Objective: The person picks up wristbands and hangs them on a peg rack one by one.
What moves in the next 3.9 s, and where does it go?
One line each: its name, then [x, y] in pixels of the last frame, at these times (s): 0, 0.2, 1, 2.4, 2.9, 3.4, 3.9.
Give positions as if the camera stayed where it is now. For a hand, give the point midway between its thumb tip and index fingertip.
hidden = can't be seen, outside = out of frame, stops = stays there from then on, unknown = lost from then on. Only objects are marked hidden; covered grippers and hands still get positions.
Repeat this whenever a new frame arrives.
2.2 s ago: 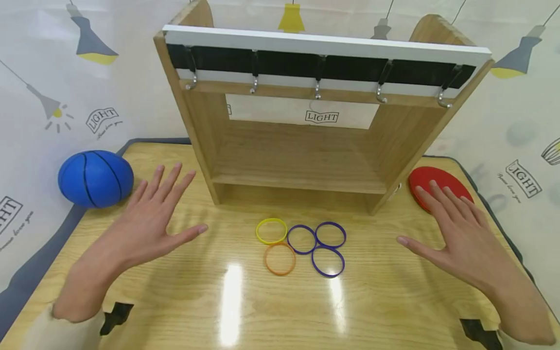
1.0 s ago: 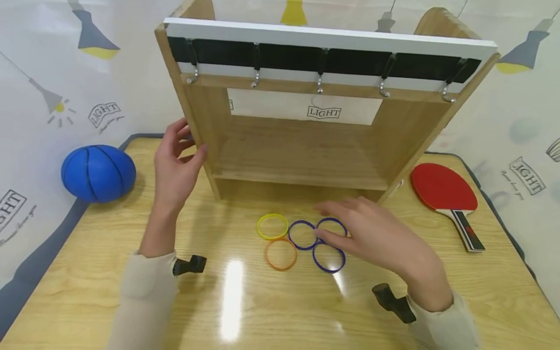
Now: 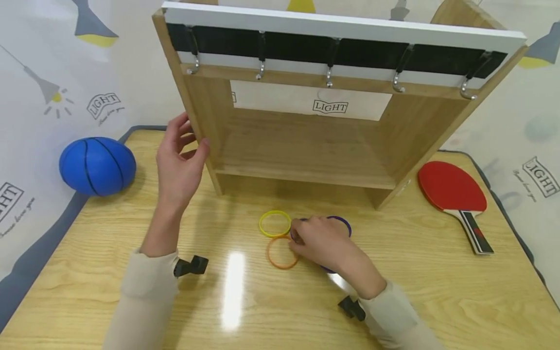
orange wristband: [283, 253] [283, 253] [280, 256] [252, 236] [184, 108] [192, 91] [199, 95]
right hand: [294, 238] [292, 236] [290, 238] [262, 224] [218, 105] [221, 91] [254, 123]

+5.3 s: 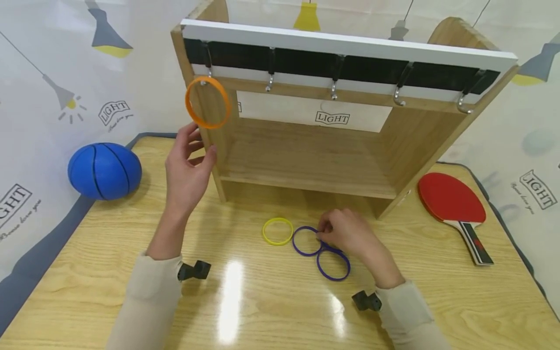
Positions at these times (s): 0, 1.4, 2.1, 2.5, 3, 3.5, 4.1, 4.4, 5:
blue wristband: [307, 241] [294, 231] [264, 109] [263, 103] [264, 108] stops
right hand: [317, 233] [303, 221] [294, 114] [294, 109] [294, 114] [315, 157] [340, 216] [345, 225] [347, 227]

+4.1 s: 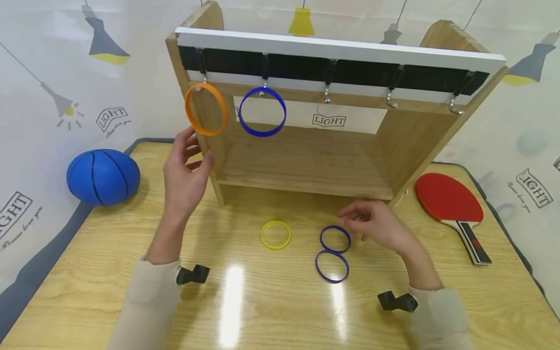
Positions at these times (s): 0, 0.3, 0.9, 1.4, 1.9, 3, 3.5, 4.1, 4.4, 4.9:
blue wristband: [335, 239] [335, 239] [335, 239] [335, 238] [333, 238] [312, 174] [322, 111] [321, 115] [325, 119] [325, 119]
right hand: [338, 218] [343, 226] [345, 229] [344, 227] [342, 228] [336, 171] [348, 115] [348, 120] [354, 143] [340, 224]

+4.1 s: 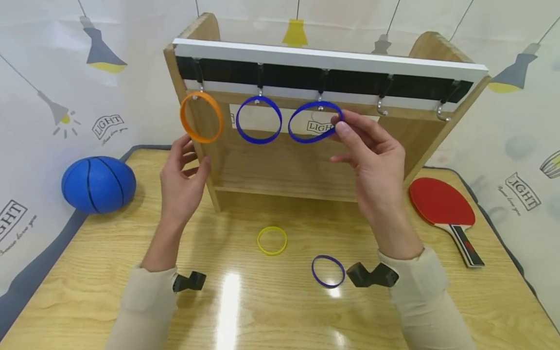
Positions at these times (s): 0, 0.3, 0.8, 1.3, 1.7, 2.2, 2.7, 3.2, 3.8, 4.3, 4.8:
blue wristband: [328, 271] [328, 271] [328, 271] [328, 271] [328, 271] [329, 271] [329, 271] [336, 252] [335, 244] [352, 178] [378, 121]
right hand: [341, 126] [347, 148] [336, 228] [338, 249] [338, 252] [333, 254] [334, 255] [338, 242] [338, 235] [371, 170] [398, 126]

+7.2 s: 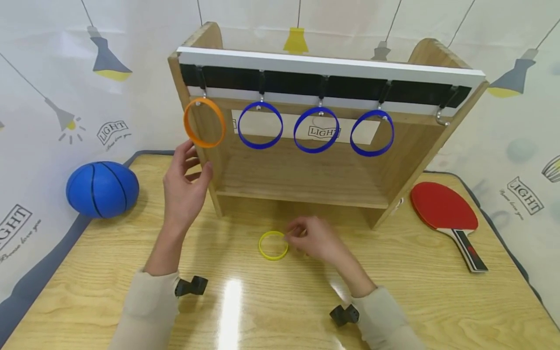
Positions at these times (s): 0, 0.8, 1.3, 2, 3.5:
yellow wristband: [273, 245] [273, 245] [277, 243] [306, 230] [431, 140]
right hand: [286, 233] [286, 236] [285, 227] [313, 217] [456, 140]

